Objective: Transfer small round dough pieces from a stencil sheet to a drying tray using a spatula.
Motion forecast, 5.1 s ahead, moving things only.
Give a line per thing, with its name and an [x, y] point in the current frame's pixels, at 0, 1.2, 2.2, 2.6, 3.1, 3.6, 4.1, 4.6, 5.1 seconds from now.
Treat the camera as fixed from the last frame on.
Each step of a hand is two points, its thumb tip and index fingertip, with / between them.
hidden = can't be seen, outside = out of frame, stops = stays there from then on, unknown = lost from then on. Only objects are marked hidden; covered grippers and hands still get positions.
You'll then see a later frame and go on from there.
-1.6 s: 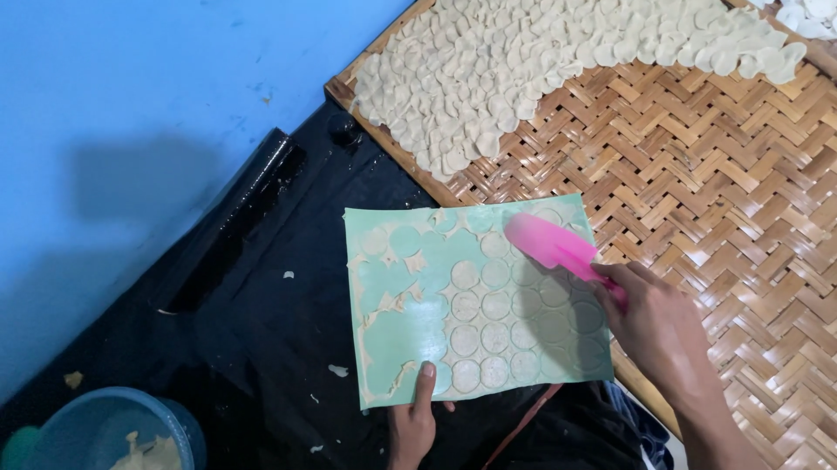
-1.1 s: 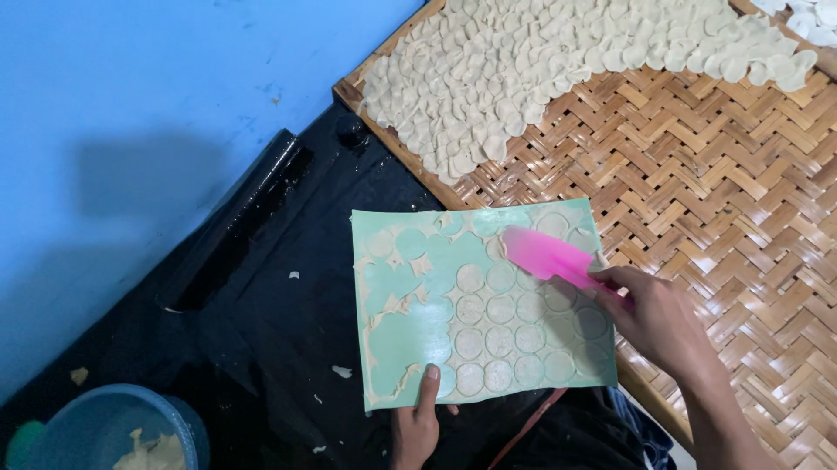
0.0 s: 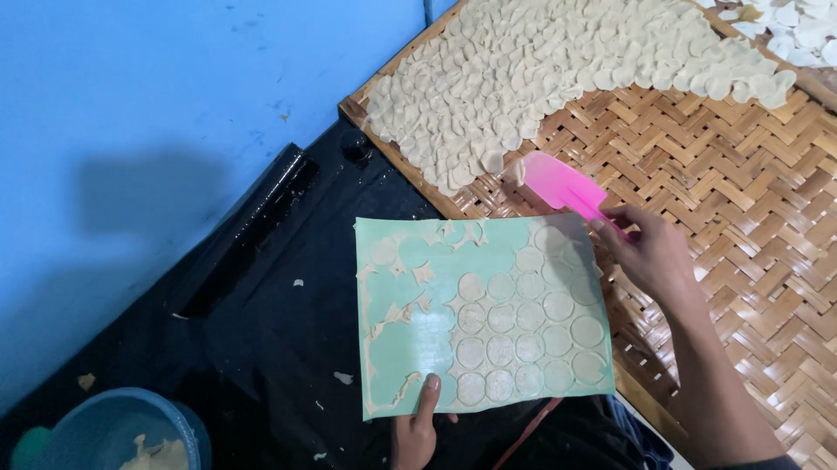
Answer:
green stencil sheet: [481, 315] [479, 278] [483, 281] [485, 283] [490, 286] [491, 286] [486, 285] stops
pink spatula: [570, 191] [546, 268] [525, 271] [557, 197] [564, 164] [600, 202] [601, 212] [583, 222] [587, 168]
round dough piece: [472, 286] [472, 286] [468, 252] [505, 174] [512, 146] hidden hidden hidden hidden
round dough piece: hidden [542, 197] [542, 197] [542, 197] [542, 197] [542, 197] [542, 197] [534, 197] [535, 142]
left hand: [435, 377]/[443, 373] [464, 357]/[455, 340] [468, 356]/[461, 343] [466, 357]/[461, 345] [468, 357]/[461, 345] [475, 361]/[466, 347] [475, 364]/[466, 348] [468, 362]/[456, 343] [465, 361]/[451, 340]
right hand: [598, 225]/[608, 215] [586, 314]/[584, 292] [565, 304]/[558, 299] [588, 235]/[591, 225] [584, 193]/[593, 182] [622, 244]/[632, 228] [621, 251]/[630, 237] [619, 259]/[619, 242] [614, 205]/[617, 195]

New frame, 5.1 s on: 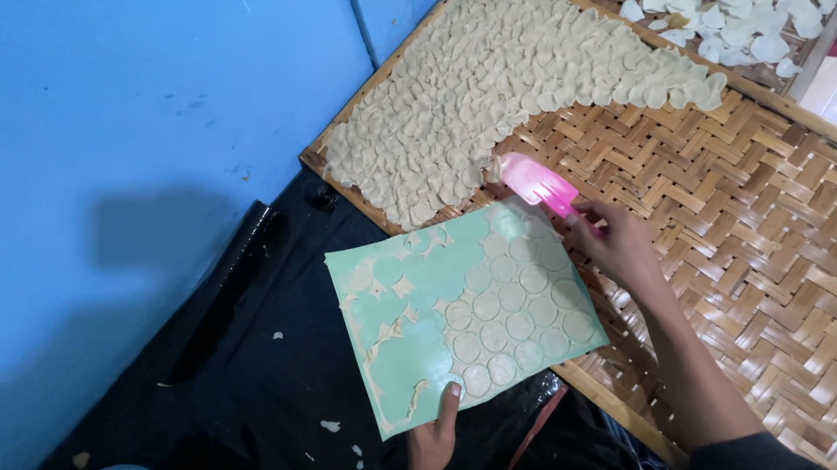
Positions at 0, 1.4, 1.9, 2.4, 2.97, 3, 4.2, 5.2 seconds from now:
green stencil sheet: [463, 313] [487, 297] [555, 288] [551, 351] [495, 302] [486, 302] [492, 330] [499, 331]
pink spatula: [544, 188] [507, 370] [669, 314] [645, 248] [579, 177] [573, 189] [525, 251] [545, 171]
round dough piece: hidden hidden hidden hidden [447, 242] [447, 242] [447, 242] [486, 167]
left hand: [455, 389]/[440, 370] [515, 411]/[501, 378] [441, 354]/[461, 341] [445, 343]/[448, 309] [462, 379]/[454, 348] [461, 379]/[450, 347] [477, 405]/[473, 394] [478, 402]/[471, 387]
right hand: [573, 220]/[576, 210] [520, 408]/[542, 385] [601, 380]/[626, 378] [656, 319]/[657, 298] [599, 245]/[615, 239] [601, 246]/[615, 246] [564, 280]/[559, 265] [578, 201]/[582, 188]

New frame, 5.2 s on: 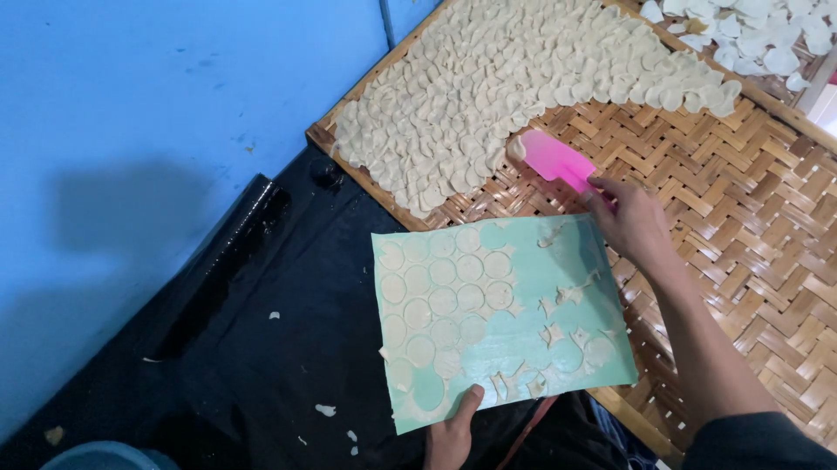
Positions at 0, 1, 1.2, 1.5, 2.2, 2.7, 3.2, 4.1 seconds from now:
pink spatula: [560, 162] [538, 242] [536, 242] [531, 241] [529, 240] [561, 155] [577, 145] [569, 269]
round dough piece: [468, 239] [468, 239] [468, 239] [468, 239] [478, 229] [515, 136] hidden hidden
right hand: [591, 195]/[595, 181] [574, 274]/[574, 259] [570, 273]/[571, 260] [567, 270]/[566, 257] [572, 272]/[565, 261] [587, 184]/[593, 174] [599, 182]/[605, 165] [607, 304]/[609, 288]

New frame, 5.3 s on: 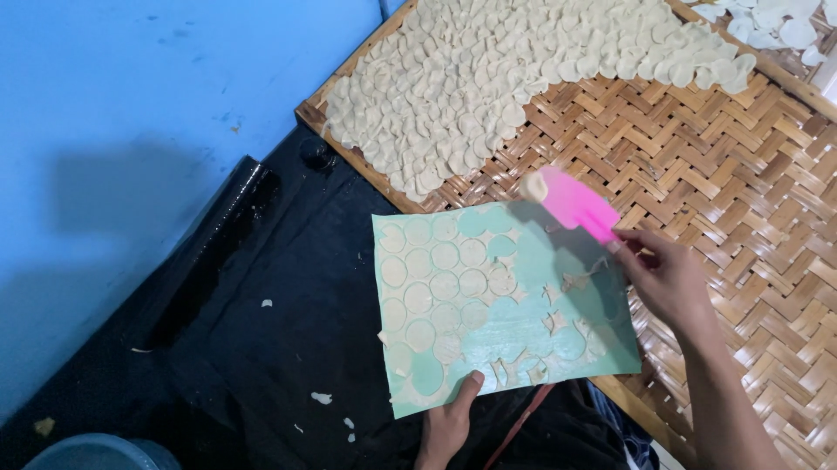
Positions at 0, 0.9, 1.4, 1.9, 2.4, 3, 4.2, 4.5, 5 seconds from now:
pink spatula: [578, 206] [587, 118] [558, 276] [565, 260] [558, 278] [555, 286] [592, 113] [586, 111] [531, 239]
round dough piece: [502, 281] [502, 281] [502, 281] [502, 281] [502, 281] [508, 283] [547, 93] stops
right hand: [614, 257]/[611, 243] [613, 163]/[617, 139] [607, 309]/[604, 288] [610, 295]/[609, 277] [601, 313]/[599, 291] [598, 313]/[598, 300] [613, 145]/[623, 141] [611, 146]/[616, 130] [581, 271]/[578, 254]

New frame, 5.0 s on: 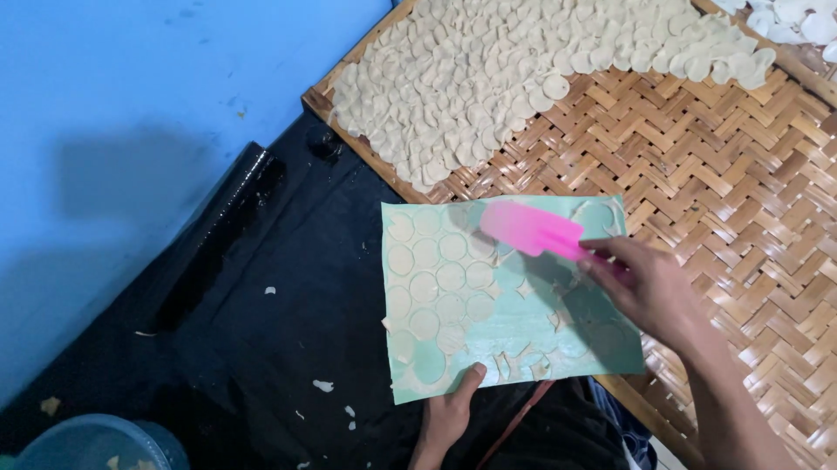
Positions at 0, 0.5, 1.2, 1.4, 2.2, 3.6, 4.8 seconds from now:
green stencil sheet: [509, 295] [508, 294] [509, 293] [507, 293] [511, 296] [488, 302] [455, 356]
pink spatula: [539, 232] [542, 267] [540, 268] [536, 269] [554, 262] [623, 144] [436, 264]
round dough piece: [481, 247] [481, 247] [481, 247] [481, 247] [502, 252] hidden hidden
left hand: [479, 369]/[473, 349] [480, 370]/[474, 351] [481, 371]/[474, 350] [485, 378]/[480, 361] [481, 372]/[475, 351] [444, 366]/[430, 334] [402, 412]/[386, 390]
right hand: [589, 266]/[586, 248] [592, 302]/[588, 281] [586, 301]/[583, 284] [582, 299]/[580, 283] [599, 299]/[593, 289] [646, 195]/[657, 177] [491, 286]/[483, 263]

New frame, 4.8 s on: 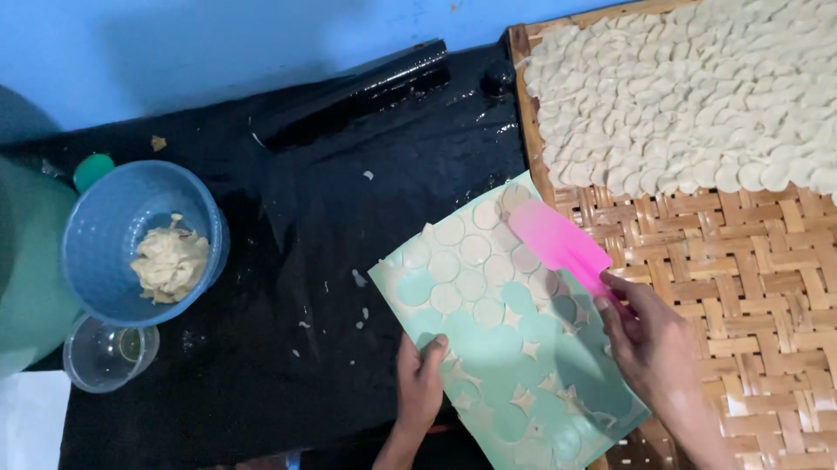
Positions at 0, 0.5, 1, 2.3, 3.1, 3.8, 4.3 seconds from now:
green stencil sheet: [513, 332] [453, 331] [453, 315] stops
pink spatula: [565, 248] [590, 274] [576, 292] [570, 286] [637, 222] [572, 257] [562, 262]
round dough piece: hidden hidden [518, 252] [529, 246] [594, 182] stops
left hand: [441, 338]/[436, 313] [387, 295]/[389, 271] [386, 289]/[381, 270] [388, 291]/[380, 270] [391, 293]/[382, 274] [386, 292]/[379, 270] [384, 294]/[375, 274]
right hand: [602, 301]/[608, 277] [611, 334]/[622, 309] [595, 355]/[603, 328] [594, 347]/[593, 327] [652, 269]/[662, 257] [592, 312]/[599, 290] [582, 312]/[587, 294]

